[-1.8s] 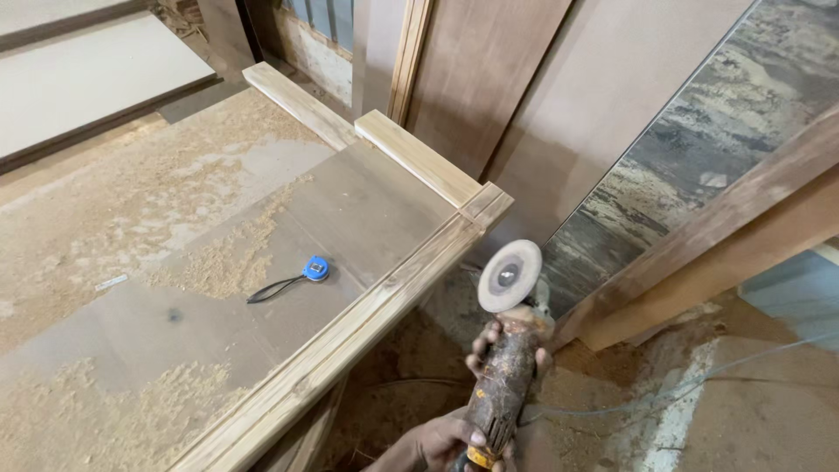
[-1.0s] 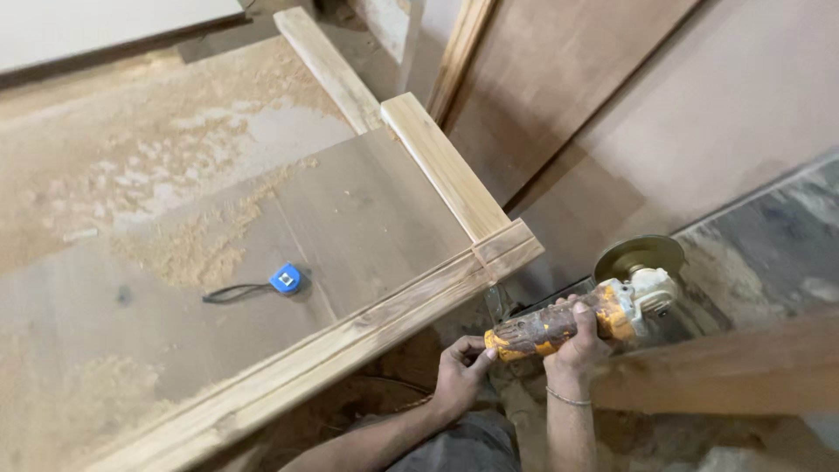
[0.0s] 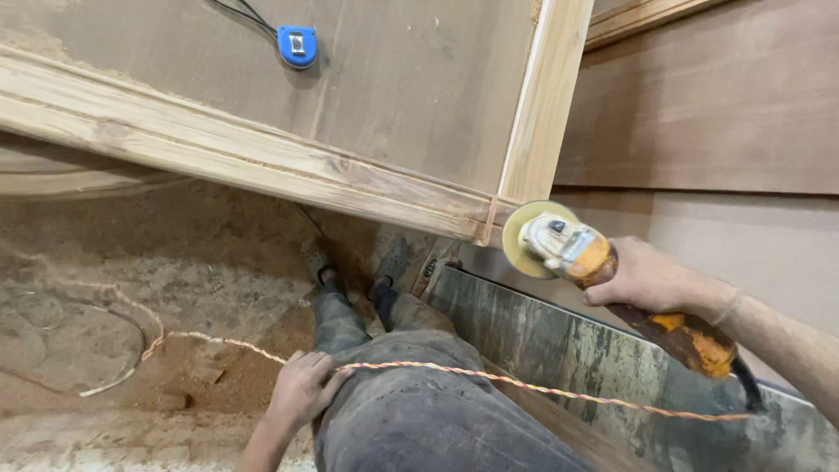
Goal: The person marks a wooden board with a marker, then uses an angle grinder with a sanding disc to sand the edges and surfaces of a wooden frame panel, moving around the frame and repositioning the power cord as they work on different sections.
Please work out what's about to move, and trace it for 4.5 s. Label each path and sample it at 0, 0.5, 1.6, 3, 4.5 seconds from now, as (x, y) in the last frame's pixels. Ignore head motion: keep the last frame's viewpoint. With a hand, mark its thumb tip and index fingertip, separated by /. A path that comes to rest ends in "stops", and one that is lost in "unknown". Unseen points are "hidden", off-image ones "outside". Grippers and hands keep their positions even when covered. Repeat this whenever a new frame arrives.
orange angle grinder with sanding disc: (606, 273) (562, 269) (594, 244) (632, 216) (563, 229)
twisted red and yellow power cord: (334, 368) (322, 353) (312, 346) (350, 338) (312, 315)
left hand: (351, 372)/(333, 374) (337, 358)/(325, 356) (321, 352)/(310, 351) (364, 341)/(352, 342) (320, 320)/(311, 323)
right hand: (585, 294)/(592, 268) (537, 289)/(565, 276) (562, 256)/(580, 236) (604, 239)/(616, 221) (533, 253)/(568, 223)

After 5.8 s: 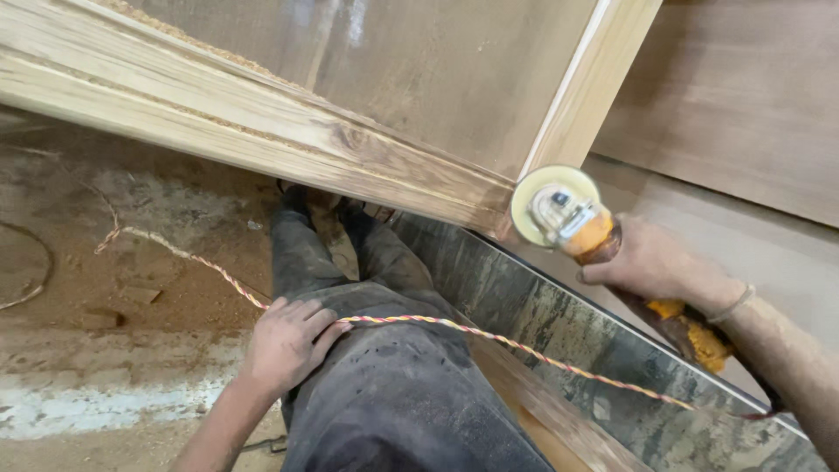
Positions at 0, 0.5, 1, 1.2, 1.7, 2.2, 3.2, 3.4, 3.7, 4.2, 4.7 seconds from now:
orange angle grinder with sanding disc: (612, 260) (613, 251) (604, 253) (632, 236) (594, 259) (663, 272) (594, 259) (617, 225) (603, 239) (579, 272) (620, 204)
twisted red and yellow power cord: (334, 321) (356, 325) (361, 335) (358, 332) (362, 335) (384, 350) (337, 337) (327, 337) (319, 334) (314, 335) (302, 345)
left hand: (345, 328)/(328, 328) (368, 333)/(352, 332) (374, 340)/(360, 337) (373, 338)/(358, 337) (377, 340)/(362, 338) (395, 356)/(379, 355) (346, 346)/(335, 342) (336, 345)/(326, 340) (328, 343)/(317, 340) (326, 342)/(314, 339) (311, 355)/(300, 348)
right hand: (581, 277)/(603, 247) (592, 272)/(603, 240) (586, 281)/(590, 240) (609, 257)/(608, 224) (583, 287)/(577, 251) (629, 293)/(641, 266) (544, 283)/(584, 264) (566, 242)/(606, 225) (548, 256)/(593, 246) (531, 294)/(573, 285) (564, 214)/(600, 199)

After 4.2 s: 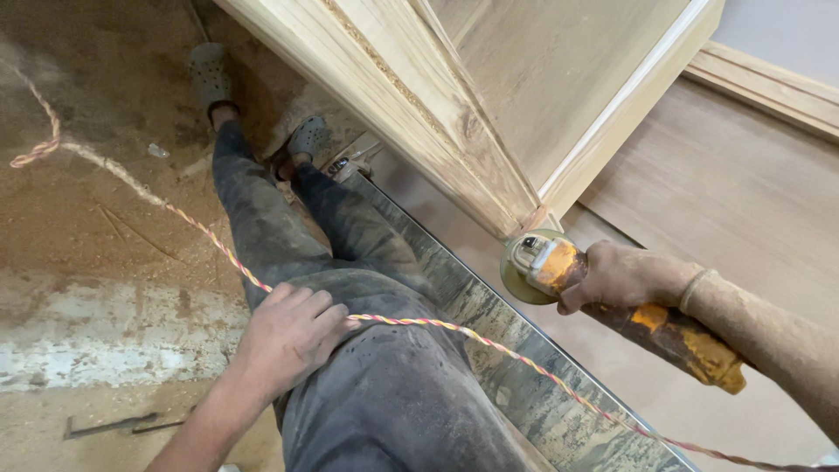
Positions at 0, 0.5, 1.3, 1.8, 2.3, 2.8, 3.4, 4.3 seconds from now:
orange angle grinder with sanding disc: (610, 299) (647, 250) (616, 303) (639, 271) (637, 308) (604, 307) (580, 306) (593, 285)
twisted red and yellow power cord: (341, 317) (315, 335) (322, 336) (318, 332) (344, 329) (370, 327) (406, 340) (406, 353)
left hand: (354, 327)/(339, 321) (335, 338)/(322, 329) (343, 337)/(328, 331) (334, 335)/(323, 329) (348, 331)/(330, 326) (354, 333)/(335, 326) (373, 337)/(356, 333) (369, 337)/(352, 334)
right hand: (566, 310)/(593, 307) (604, 247)/(622, 239) (570, 310)/(594, 305) (590, 275)/(613, 265) (594, 318)/(624, 303) (575, 321)/(593, 296) (563, 327)/(577, 287) (575, 300)/(574, 268)

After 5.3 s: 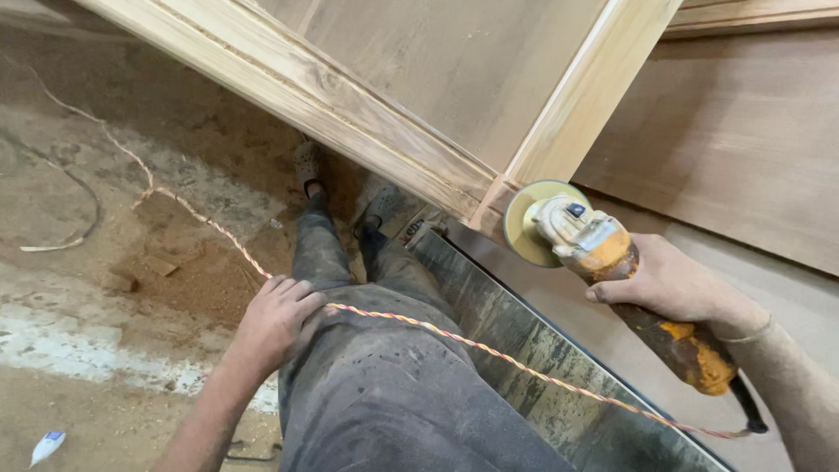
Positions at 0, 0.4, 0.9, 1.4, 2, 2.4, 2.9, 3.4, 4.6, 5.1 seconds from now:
orange angle grinder with sanding disc: (619, 273) (593, 258) (566, 243) (597, 230) (612, 275) (538, 298) (464, 291) (453, 265) (472, 296) (453, 282)
twisted red and yellow power cord: (324, 305) (318, 300) (294, 281) (290, 284) (296, 294) (325, 243) stops
left hand: (331, 314)/(319, 308) (324, 306)/(315, 300) (299, 289)/(291, 282) (296, 292)/(287, 286) (303, 301)/(292, 298) (475, 376)/(491, 311) (395, 363)/(437, 339) (392, 343)/(425, 326) (426, 376)/(449, 329) (411, 366)/(440, 335)
right hand: (589, 294)/(591, 262) (549, 288)/(577, 267) (517, 266)/(555, 245) (555, 243)/(582, 232) (587, 283)/(595, 271) (520, 291)/(535, 279) (432, 276)/(467, 285) (418, 249)/(461, 263) (447, 294)/(463, 284) (426, 275)/(462, 275)

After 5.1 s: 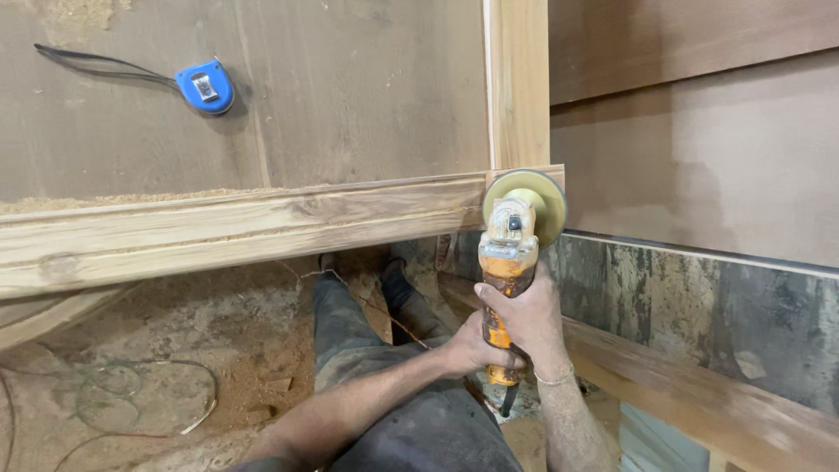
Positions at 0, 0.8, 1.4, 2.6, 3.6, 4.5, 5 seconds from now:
orange angle grinder with sanding disc: (509, 275) (566, 278) (512, 241) (532, 265) (525, 275) (652, 273) (691, 125)
twisted red and yellow power cord: (380, 311) (380, 311) (380, 311) (380, 311) (380, 311) (380, 311) (431, 309)
left hand: (519, 364)/(526, 323) (572, 365)/(541, 317) (521, 332)/(524, 285) (550, 343)/(522, 299) (559, 346)/(529, 304) (614, 374)/(597, 293) (449, 309)/(439, 298)
right hand: (482, 287)/(511, 266) (556, 288)/(548, 271) (482, 249)/(506, 231) (520, 269)/(517, 254) (518, 284)/(508, 269) (644, 291)/(641, 248) (661, 160)/(657, 121)

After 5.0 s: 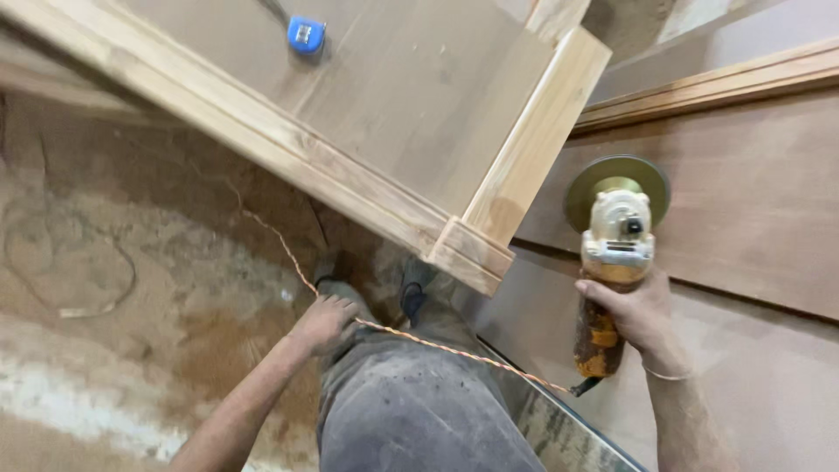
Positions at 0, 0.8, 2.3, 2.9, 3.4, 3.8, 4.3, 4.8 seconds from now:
orange angle grinder with sanding disc: (613, 269) (538, 276) (563, 299) (547, 317) (530, 308) (492, 272) (524, 299) (568, 328)
twisted red and yellow power cord: (343, 315) (393, 363) (408, 354) (403, 355) (399, 355) (383, 357) (399, 356) (420, 349)
left hand: (359, 328)/(358, 314) (422, 371)/(414, 367) (439, 359)/(429, 357) (431, 358)/(424, 361) (430, 360)/(422, 360) (416, 356)/(407, 358) (428, 359)/(421, 360) (450, 359)/(442, 356)
right hand: (579, 283)/(593, 254) (523, 308)/(537, 268) (552, 328)/(570, 289) (534, 348)/(551, 307) (519, 340)/(537, 297) (484, 308)/(501, 260) (515, 332)/(534, 289) (551, 362)/(571, 320)

